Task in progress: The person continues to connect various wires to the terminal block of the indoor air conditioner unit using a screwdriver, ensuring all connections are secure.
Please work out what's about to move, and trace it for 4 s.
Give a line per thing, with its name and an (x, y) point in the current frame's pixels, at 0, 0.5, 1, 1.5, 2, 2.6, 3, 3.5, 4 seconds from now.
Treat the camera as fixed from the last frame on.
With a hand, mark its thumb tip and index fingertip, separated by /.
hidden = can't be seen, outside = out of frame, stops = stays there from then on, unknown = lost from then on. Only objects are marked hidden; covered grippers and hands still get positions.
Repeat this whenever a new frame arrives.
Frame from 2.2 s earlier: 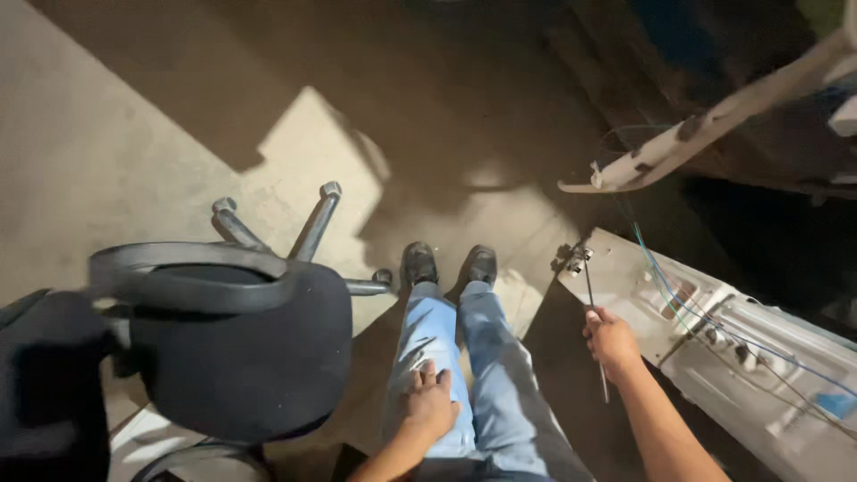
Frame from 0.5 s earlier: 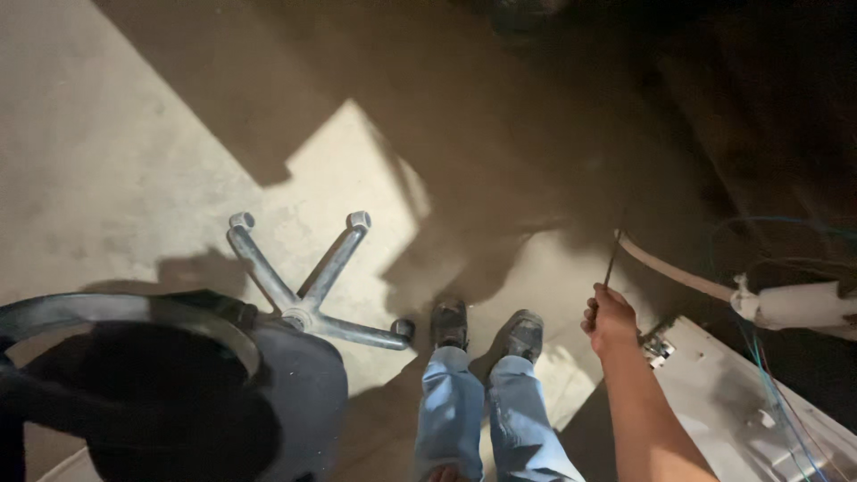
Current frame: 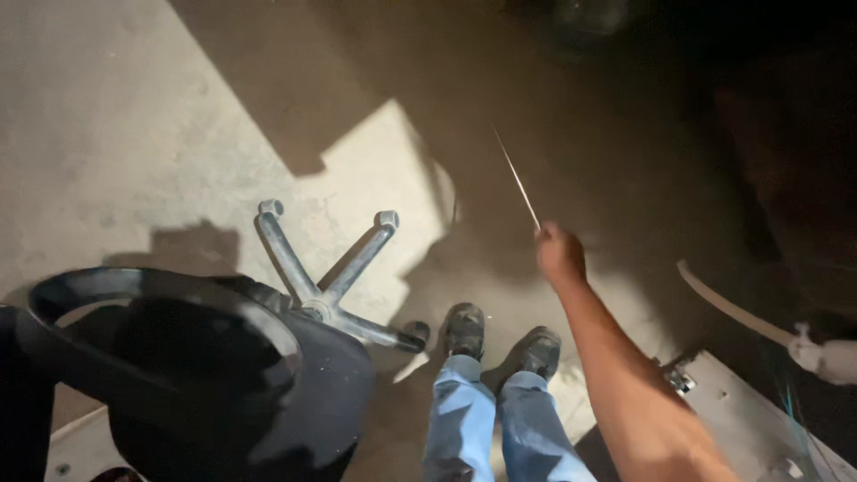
long thin metal pickup rod: (522, 190) (499, 170) (535, 350) outside hidden hidden hidden hidden hidden
right hand: (546, 230)/(542, 228) (511, 203)/(512, 200) outside outside outside outside unknown

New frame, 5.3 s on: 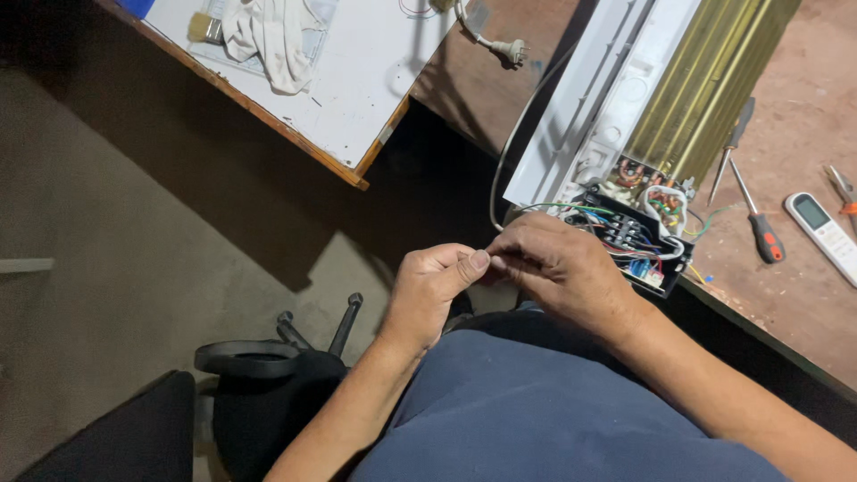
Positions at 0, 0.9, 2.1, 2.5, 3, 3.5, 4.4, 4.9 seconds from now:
green ground wire: (706, 222) (706, 222) (706, 222) (706, 222) (684, 221) (685, 215) (681, 235) (679, 233)
left hand: (492, 250)/(494, 266) (402, 272)/(404, 259) (548, 263)/(536, 261) (701, 205)/(696, 206) (705, 186)/(692, 191) (694, 204)/(694, 205) (702, 207)/(687, 213) (691, 214)/(676, 214)
right hand: (488, 264)/(487, 258) (409, 269)/(410, 279) (548, 258)/(553, 253) (757, 239)/(759, 238) (707, 219)/(699, 220) (696, 210)/(686, 214) (713, 213)/(707, 212) (703, 201)/(708, 195)

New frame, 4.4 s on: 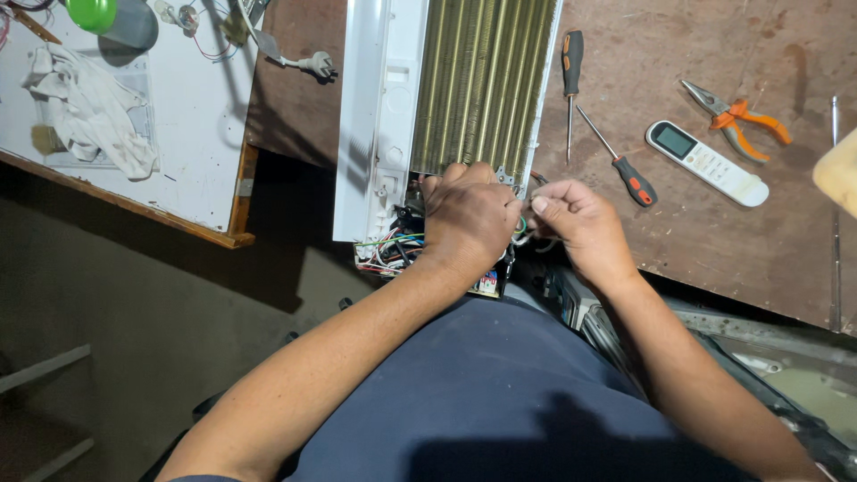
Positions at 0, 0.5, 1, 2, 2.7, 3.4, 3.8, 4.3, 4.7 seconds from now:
green ground wire: (522, 225) (520, 223) (525, 222) (514, 202) stops
left hand: (516, 203)/(504, 212) (513, 208)/(498, 213) (512, 214)/(498, 215) (508, 208)/(494, 214) (507, 204)/(494, 214) (508, 207)/(495, 214) (510, 209)/(497, 214) (524, 217)/(514, 202) (548, 242)/(522, 218)
right hand: (533, 202)/(535, 197) (520, 192)/(526, 183) (517, 189)/(522, 181) (516, 183)/(522, 180) (517, 184)/(522, 177) (516, 179)/(520, 177) (516, 180)/(522, 180) (521, 184)/(523, 178) (521, 187)/(525, 185)

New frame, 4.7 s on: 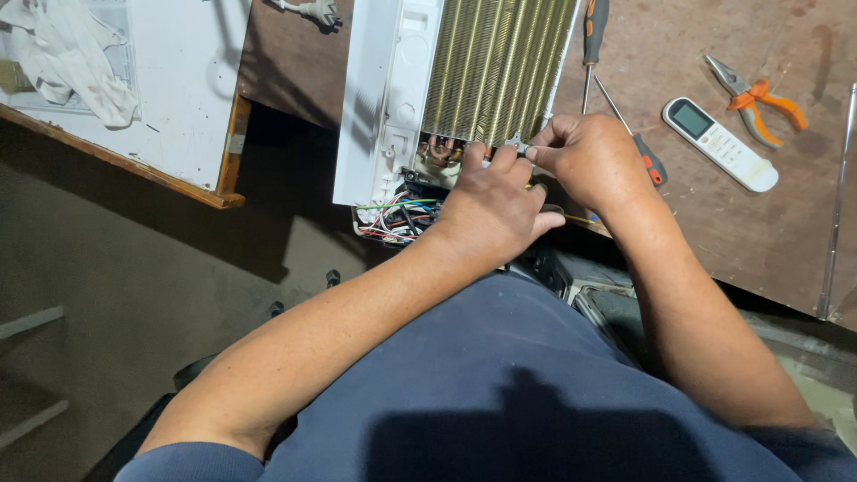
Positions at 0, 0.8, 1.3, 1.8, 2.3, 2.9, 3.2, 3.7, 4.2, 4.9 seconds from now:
grey and red screwdriver: (637, 139) (637, 139) (637, 139) (637, 139) (634, 137) (650, 172) (627, 174) (628, 168) (622, 162) (613, 148)
green ground wire: (528, 169) (530, 176) (539, 184) (537, 183) (534, 188) (541, 187) (539, 188) (541, 188) hidden hidden
left hand: (558, 217)/(533, 192) (521, 155)/(528, 154) (531, 150)/(524, 152) (528, 150)/(526, 148) (523, 142)/(526, 155) (524, 149)/(520, 158) (523, 149)/(521, 158) (525, 148)/(521, 157) (512, 197)/(528, 204) (587, 154)/(607, 160)
right hand: (534, 158)/(538, 157) (535, 154)/(548, 161) (530, 155)/(543, 168) (531, 157)/(540, 164) (640, 176)/(667, 169) (701, 201)/(716, 168) (671, 199)/(683, 169) (671, 191)/(660, 168) (663, 165)/(694, 170) (655, 130)/(699, 159)

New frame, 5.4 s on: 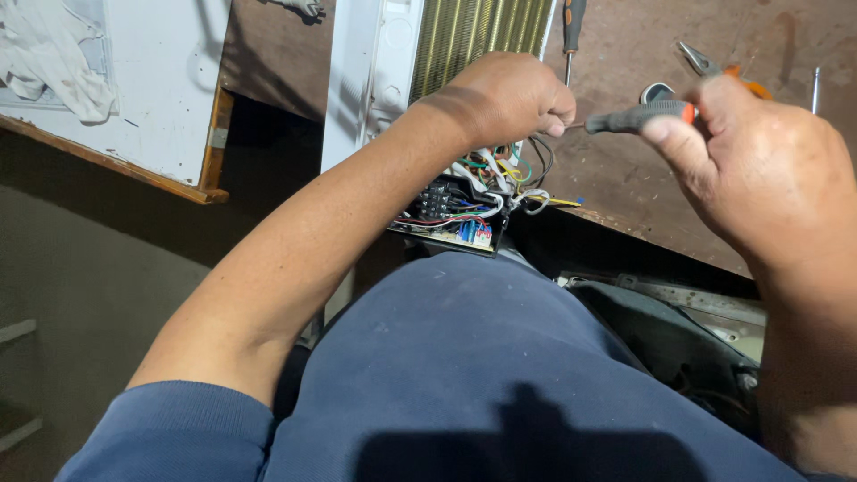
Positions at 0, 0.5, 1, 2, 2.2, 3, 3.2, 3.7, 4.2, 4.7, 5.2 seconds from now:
grey and red screwdriver: (596, 123) (594, 131) (593, 140) (586, 137) (587, 143) (587, 138) (588, 142) (582, 133) (577, 134) (574, 131) (584, 134)
left hand: (555, 133)/(543, 134) (540, 120)/(534, 130) (358, 58)/(350, 27) (397, 70)/(368, 14) stops
right hand: (651, 130)/(697, 109) (641, 127)/(707, 147) (644, 161)/(652, 126) (587, 148)/(622, 146) (593, 138)/(617, 163) (586, 157)/(618, 152) (588, 152)/(630, 156) (592, 145)/(625, 145) (597, 144)/(622, 147) (586, 143)/(617, 139) (588, 149)/(626, 148)

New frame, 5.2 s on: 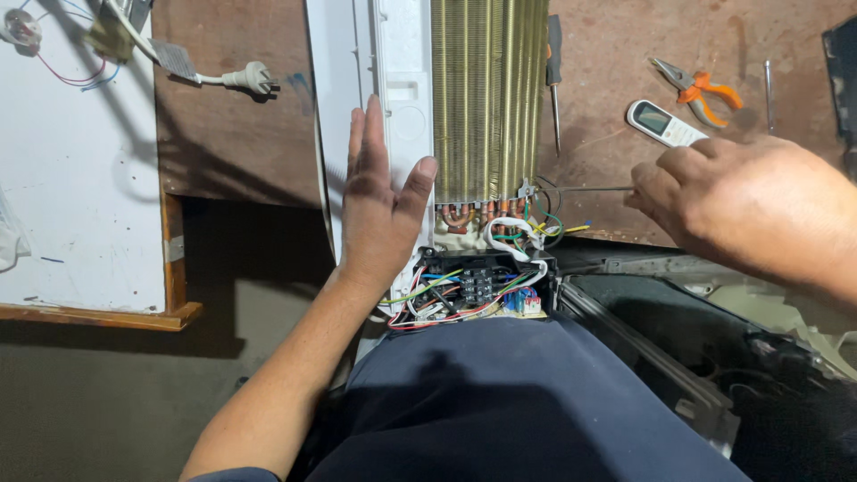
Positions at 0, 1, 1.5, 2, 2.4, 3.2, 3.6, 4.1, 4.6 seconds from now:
left hand: (428, 165)/(372, 105) (425, 163)/(371, 105) (424, 163)/(371, 104) (423, 163)/(373, 105) (483, 203)/(465, 143) (579, 295)/(540, 238) (572, 304)/(534, 240) stops
right hand: (634, 202)/(673, 195) (635, 197)/(680, 200) (637, 197)/(677, 201) (639, 207)/(663, 190) (632, 193)/(668, 186) (625, 189)/(677, 191) (630, 195)/(672, 188) (623, 188)/(677, 190) (620, 199)/(656, 217)

